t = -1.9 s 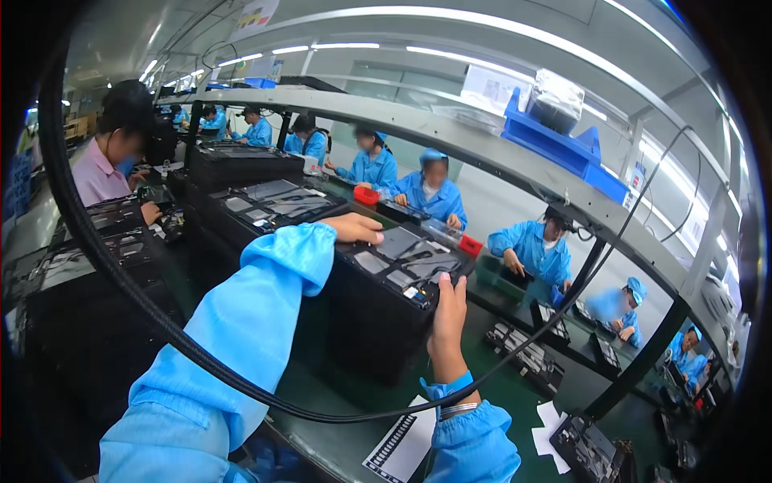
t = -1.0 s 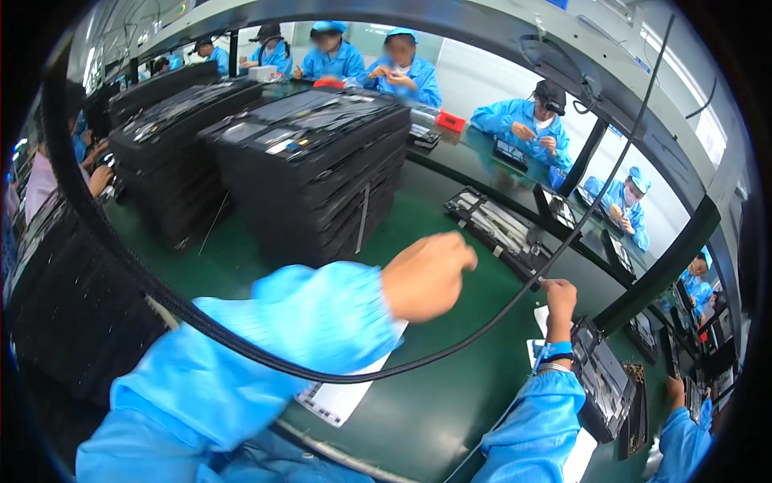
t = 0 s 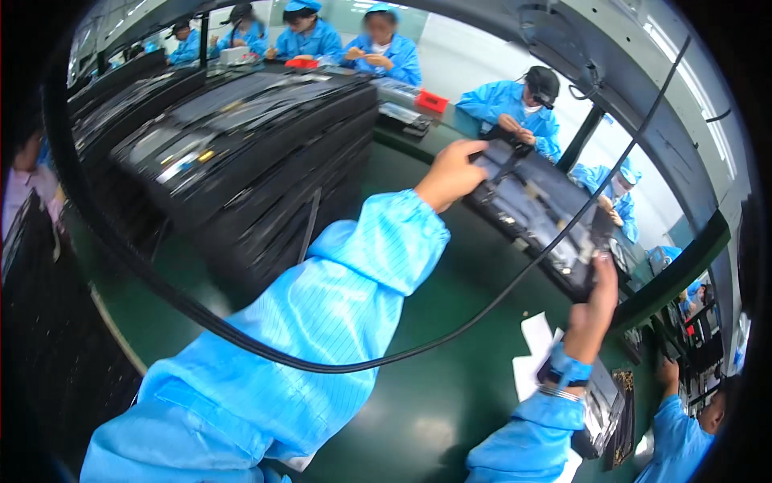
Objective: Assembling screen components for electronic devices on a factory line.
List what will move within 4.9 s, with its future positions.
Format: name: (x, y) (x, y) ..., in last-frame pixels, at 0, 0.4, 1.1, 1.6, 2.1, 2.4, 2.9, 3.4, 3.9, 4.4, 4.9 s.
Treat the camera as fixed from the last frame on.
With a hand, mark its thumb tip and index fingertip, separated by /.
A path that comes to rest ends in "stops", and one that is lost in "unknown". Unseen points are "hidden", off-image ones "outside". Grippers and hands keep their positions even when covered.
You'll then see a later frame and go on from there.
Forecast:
black-framed screen assembly: (537, 215) (482, 423) (344, 440) (344, 440) (401, 421) (406, 419) (413, 421) (419, 419) (418, 423) (434, 425) (434, 425)
left hand: (483, 171)/(484, 144) (305, 445)/(338, 407) (234, 411)/(247, 399) (251, 402)/(263, 392) (340, 480)/(357, 474) (345, 480)/(361, 471) (360, 478)/(379, 475) (361, 478)/(382, 475) outside (238, 399)/(255, 387) (256, 407)/(274, 398)
right hand: (598, 257)/(600, 247) outside/(566, 465) (269, 385)/(276, 389) (273, 421)/(280, 430) outside (405, 481)/(409, 480) outside (397, 482)/(410, 478) outside/(394, 482) (274, 372)/(278, 383) (262, 451)/(271, 449)

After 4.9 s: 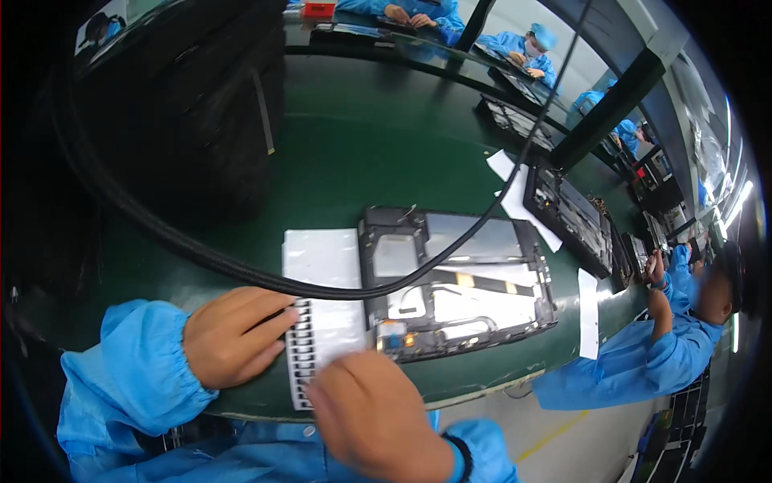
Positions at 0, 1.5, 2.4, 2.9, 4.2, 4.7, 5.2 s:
stack of black screen assemblies: (187, 127) (187, 127) (187, 127) (187, 127) (187, 127) (187, 127) (236, 43)
black-framed screen assembly: (456, 284) (470, 270) (511, 282) (618, 297) hidden outside outside
left hand: (274, 347)/(291, 319) (506, 355)/(526, 318) (511, 253)/(518, 221) (622, 243)/(572, 179) unknown
right hand: (316, 396)/(324, 386) (542, 327)/(546, 314) (532, 380)/(547, 364) (643, 393)/(656, 331) unknown

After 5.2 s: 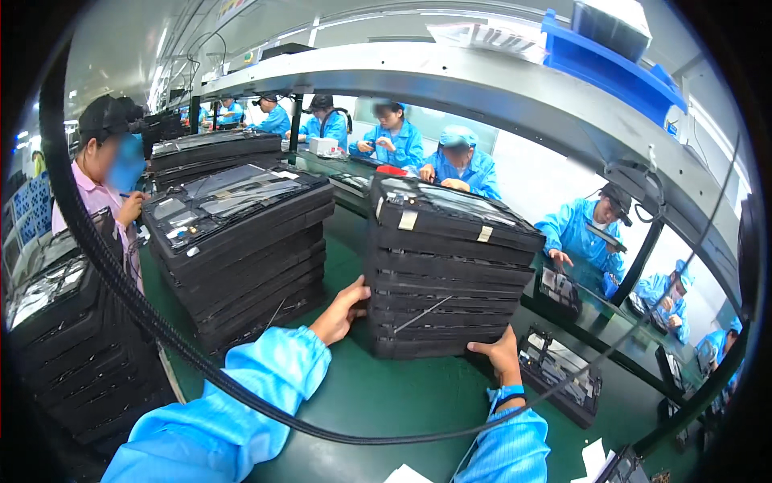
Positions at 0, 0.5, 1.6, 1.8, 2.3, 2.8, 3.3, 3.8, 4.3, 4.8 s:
stack of black screen assemblies: (444, 278) (448, 259) (406, 247) stops
black-framed screen assembly: (456, 211) (450, 200) (435, 195) (435, 195) hidden hidden hidden hidden hidden hidden
black-framed screen assembly: (560, 374) (560, 374) (531, 353) (530, 350) (552, 411) outside outside outside outside outside
left hand: (367, 287)/(368, 274) (380, 234)/(388, 231) (486, 359)/(481, 312) (498, 355)/(495, 323) (491, 441)/(506, 400) outside outside outside outside outside
right hand: (469, 347)/(490, 316) (460, 318)/(488, 307) (567, 374)/(577, 378) (539, 379)/(562, 364) (601, 459)/(604, 449) outside outside outside outside outside

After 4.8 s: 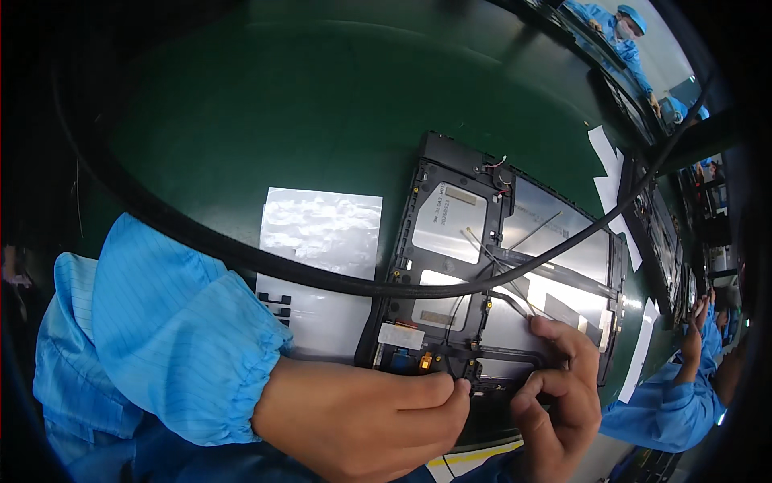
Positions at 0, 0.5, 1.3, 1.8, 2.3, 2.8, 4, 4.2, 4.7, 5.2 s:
black-framed screen assembly: (497, 272) (499, 269) (512, 289) (529, 279) (529, 279) (547, 271) (558, 273) stops
left hand: (413, 427)/(437, 407) (442, 422)/(480, 397) outside/(277, 470) (212, 402)/(232, 376) (369, 466)/(418, 454) (526, 409)/(567, 375) (541, 424)/(584, 384) (542, 420)/(570, 386) (543, 416)/(590, 378) (544, 415)/(589, 377)
right hand: (520, 397)/(526, 388) (523, 417)/(536, 400) (479, 455)/(492, 456) (240, 310)/(254, 333) (584, 459)/(586, 453) (601, 389)/(600, 384) (599, 384)/(599, 383) (598, 384)/(598, 386) (591, 386)/(595, 384) (586, 384)/(598, 377)

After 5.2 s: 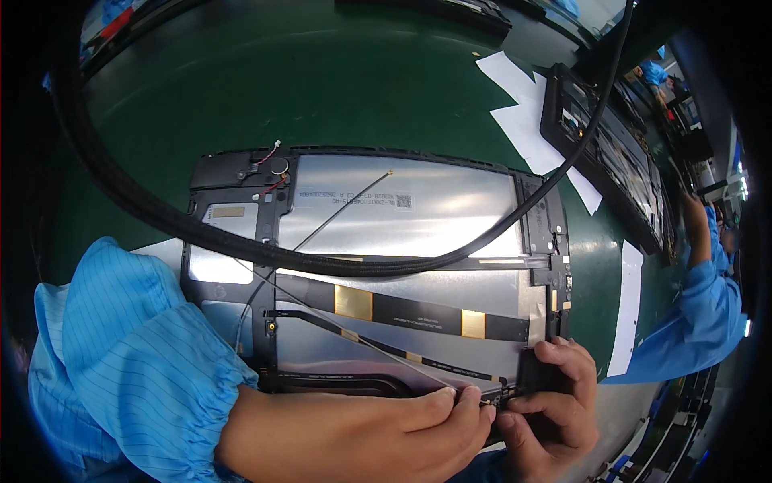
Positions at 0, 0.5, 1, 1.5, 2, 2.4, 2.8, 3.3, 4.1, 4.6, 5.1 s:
black-framed screen assembly: (379, 280) (375, 281) (373, 279) (383, 285) (396, 281) (393, 279) (94, 196) (87, 183) stops
black-framed screen assembly: (428, 12) (428, 12) (428, 12) (428, 12) (428, 12) (428, 12) (428, 12) (428, 12) outside outside (383, 293)
left hand: (414, 464)/(477, 422) (407, 468)/(468, 425) (404, 470)/(472, 426) (413, 476)/(441, 438) outside (176, 419)/(103, 246) unknown
right hand: (496, 418)/(516, 407) (490, 418)/(513, 403) (491, 414)/(512, 402) (506, 431)/(531, 420) (545, 454)/(562, 435) (568, 457)/(587, 415) unknown

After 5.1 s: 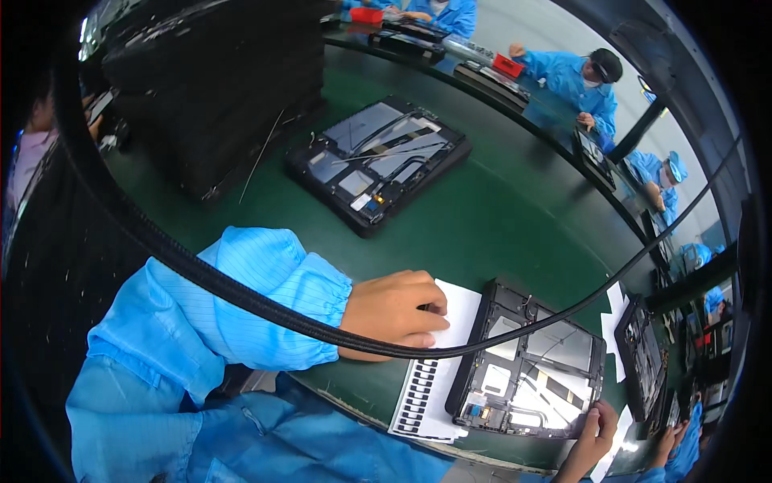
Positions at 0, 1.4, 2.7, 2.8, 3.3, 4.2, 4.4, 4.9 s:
left hand: (421, 345)/(444, 325) (494, 416)/(508, 409) (502, 413)/(518, 407) (498, 419)/(516, 411) (422, 372)/(448, 358) (450, 379)/(482, 369) (523, 423)/(540, 418) (550, 416)/(557, 409)
right hand: (596, 411)/(598, 404) (543, 416)/(546, 410) (523, 425)/(537, 415) (534, 420)/(541, 415) (477, 442)/(483, 432) (531, 453)/(539, 451) (587, 431)/(586, 431) (585, 421)/(581, 420)

